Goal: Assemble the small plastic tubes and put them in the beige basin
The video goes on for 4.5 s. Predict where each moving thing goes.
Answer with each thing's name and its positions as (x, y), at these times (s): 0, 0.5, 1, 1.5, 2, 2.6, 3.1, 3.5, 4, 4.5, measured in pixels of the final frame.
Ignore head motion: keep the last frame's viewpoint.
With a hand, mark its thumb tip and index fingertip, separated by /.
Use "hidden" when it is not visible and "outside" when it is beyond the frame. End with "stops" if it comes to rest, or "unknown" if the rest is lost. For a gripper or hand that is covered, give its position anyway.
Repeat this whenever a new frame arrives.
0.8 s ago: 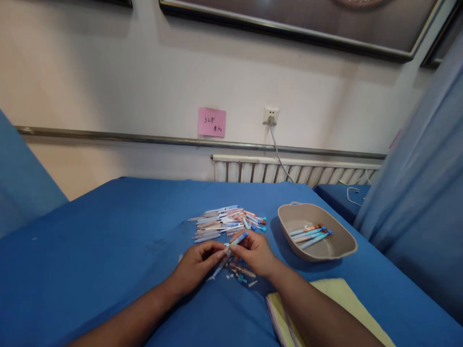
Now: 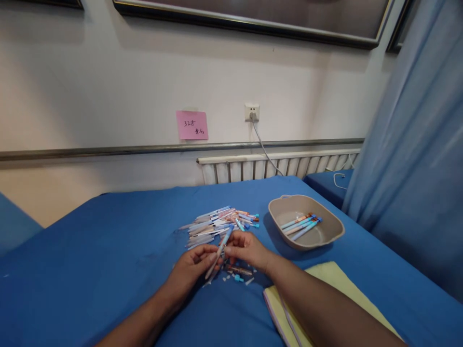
gray pen with blue top: (219, 254) (208, 264) (202, 261) (208, 260) (208, 261) (213, 266) (216, 267) (217, 266) (218, 266) (218, 246)
left hand: (220, 254)/(222, 253) (215, 268)/(215, 260) (205, 266)/(209, 260) (210, 268)/(212, 270) (210, 266)/(214, 269) (212, 269)/(217, 274) (214, 271)/(218, 276) (216, 271)/(217, 278) (218, 273)/(220, 278) (220, 253)/(222, 259)
right hand: (225, 250)/(224, 247) (240, 277)/(239, 273) (252, 248)/(255, 251) (255, 270)/(255, 260) (245, 238)/(244, 236) (236, 247)/(234, 248) (234, 252)/(229, 253) (230, 248)/(229, 252) (229, 246)/(237, 258) (238, 224)/(231, 245)

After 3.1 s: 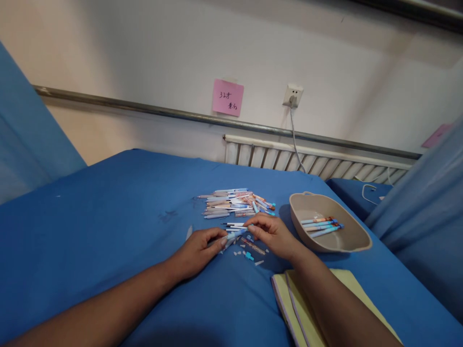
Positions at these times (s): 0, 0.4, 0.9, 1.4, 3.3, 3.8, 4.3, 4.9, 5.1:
gray pen with blue top: (231, 237) (232, 236) (233, 237) (237, 219) (325, 231) stops
left hand: (228, 240)/(229, 246) (230, 241)/(229, 247) (232, 243)/(231, 248) (238, 226)/(237, 232) (302, 205)/(299, 204) (197, 216)/(197, 214) (209, 233)/(212, 235) (223, 249)/(225, 249) (224, 248)/(227, 248)
right hand: (250, 229)/(245, 228) (247, 223)/(244, 227) (247, 221)/(251, 235) (259, 204)/(245, 222) unknown

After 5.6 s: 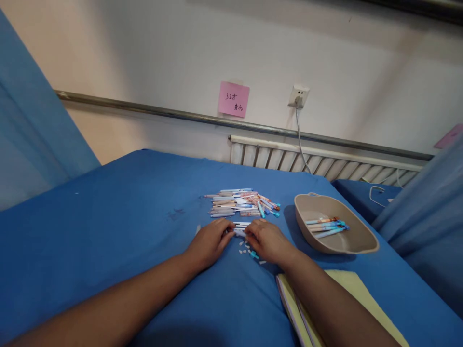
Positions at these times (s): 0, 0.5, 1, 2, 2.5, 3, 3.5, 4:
translucent gray pen barrel: (238, 233) (234, 227) (216, 223) (209, 219) (225, 216) (225, 213) (217, 211) (218, 211)
thin white pen refill: hidden hidden hidden (242, 223) (242, 223) (243, 220) (248, 216) (250, 213)
left hand: (233, 234)/(235, 233) (237, 230)/(239, 226) (220, 214)/(219, 221) (215, 211)/(215, 215) (226, 220)/(228, 220) (228, 217)/(229, 215) (231, 214)/(229, 214) (232, 216)/(230, 215)
right hand: (248, 238)/(246, 236) (241, 235)/(239, 232) (258, 228)/(254, 228) (256, 233)/(254, 232) (254, 235)/(252, 234) (257, 225)/(254, 226) (261, 210)/(260, 215) (264, 208)/(262, 212)

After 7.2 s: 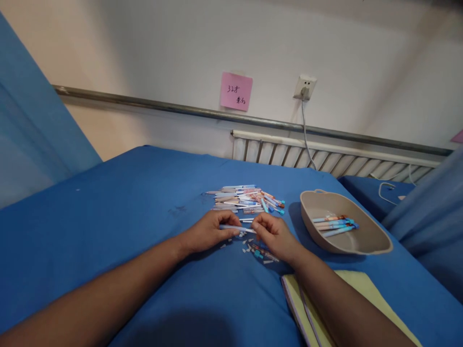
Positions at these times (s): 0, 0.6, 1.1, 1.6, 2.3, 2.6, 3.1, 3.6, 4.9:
translucent gray pen barrel: (231, 227) (250, 253) (223, 239) (224, 240) (222, 237) (211, 225) (189, 223) (211, 220) (219, 230)
thin white pen refill: (248, 230) (262, 247) (234, 215) (235, 217) (234, 214) (223, 201) (207, 211) (223, 210) (232, 211)
left hand: (241, 234)/(242, 233) (260, 254)/(261, 258) (234, 225)/(236, 225) (233, 226)/(237, 229) (232, 224)/(235, 225) (220, 212)/(224, 211) (204, 216)/(202, 219) (220, 218)/(219, 222) (232, 218)/(231, 222)
right hand: (252, 225)/(254, 233) (275, 208)/(245, 215) (259, 240)/(263, 242) (265, 254)/(267, 251) (274, 228)/(277, 229) (275, 223)/(275, 226) (269, 224)/(270, 229) (264, 226)/(265, 231) (271, 214)/(266, 208)

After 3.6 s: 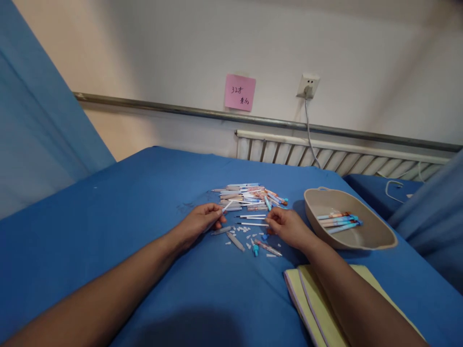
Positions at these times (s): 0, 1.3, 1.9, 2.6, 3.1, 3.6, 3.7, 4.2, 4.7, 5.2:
translucent gray pen barrel: (216, 215) (223, 224) (222, 226) (232, 224) (235, 225) (236, 226) (236, 227) (238, 229) (238, 232) (240, 226)
thin white pen refill: (227, 205) (236, 206) (236, 208) (243, 217) (245, 221) (244, 222) hidden hidden hidden hidden
plastic tube with teal end: (268, 203) (268, 203) (266, 202) (266, 208) (259, 213) (252, 218) (249, 221) (252, 224) (251, 230) (254, 224)
left hand: (225, 213)/(223, 217) (235, 213)/(235, 217) (234, 214)/(234, 218) (238, 223)/(239, 222) (240, 226)/(241, 225) (240, 228)/(241, 227) (240, 228)/(241, 228) (240, 227)/(242, 228) (243, 234)/(241, 229) (238, 223)/(232, 230)
right hand: (267, 222)/(267, 226) (274, 210)/(269, 205) (272, 216)/(266, 211) (273, 204)/(270, 208) (267, 208)/(265, 211) (260, 215)/(259, 216) (257, 219)/(256, 220) (254, 225)/(254, 225) (247, 234)/(241, 232) (252, 228)/(246, 226)

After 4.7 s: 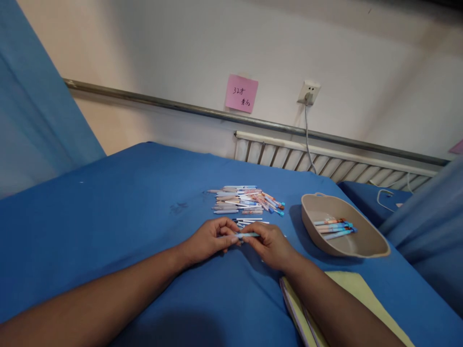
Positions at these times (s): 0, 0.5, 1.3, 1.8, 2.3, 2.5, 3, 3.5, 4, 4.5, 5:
translucent gray pen barrel: (236, 236) (238, 230) (230, 229) (235, 239) (220, 224) (220, 223) (218, 224) (224, 219) (229, 222) (236, 230) (236, 232)
plastic tube with teal end: (250, 235) (253, 229) (254, 229) (250, 235) (234, 205) (234, 206) (232, 205) (235, 209) (238, 213) (247, 226) (247, 228)
left hand: (241, 239)/(239, 233) (236, 227)/(230, 234) (237, 235)/(234, 226) (242, 243)/(242, 241) (229, 214)/(233, 221) (227, 212)/(234, 218) (229, 213)/(232, 219) (232, 217)/(233, 223) (234, 221)/(234, 228) (240, 236)/(237, 240) (239, 237)/(239, 240)
right hand: (246, 239)/(239, 237) (250, 233)/(245, 230) (251, 233)/(246, 230) (246, 239)/(242, 231) (268, 215)/(268, 220) (265, 225)/(263, 228) (264, 237)/(264, 239) (270, 259)/(267, 260) (258, 240)/(257, 239) (259, 220)/(257, 223) (259, 224)/(260, 227)

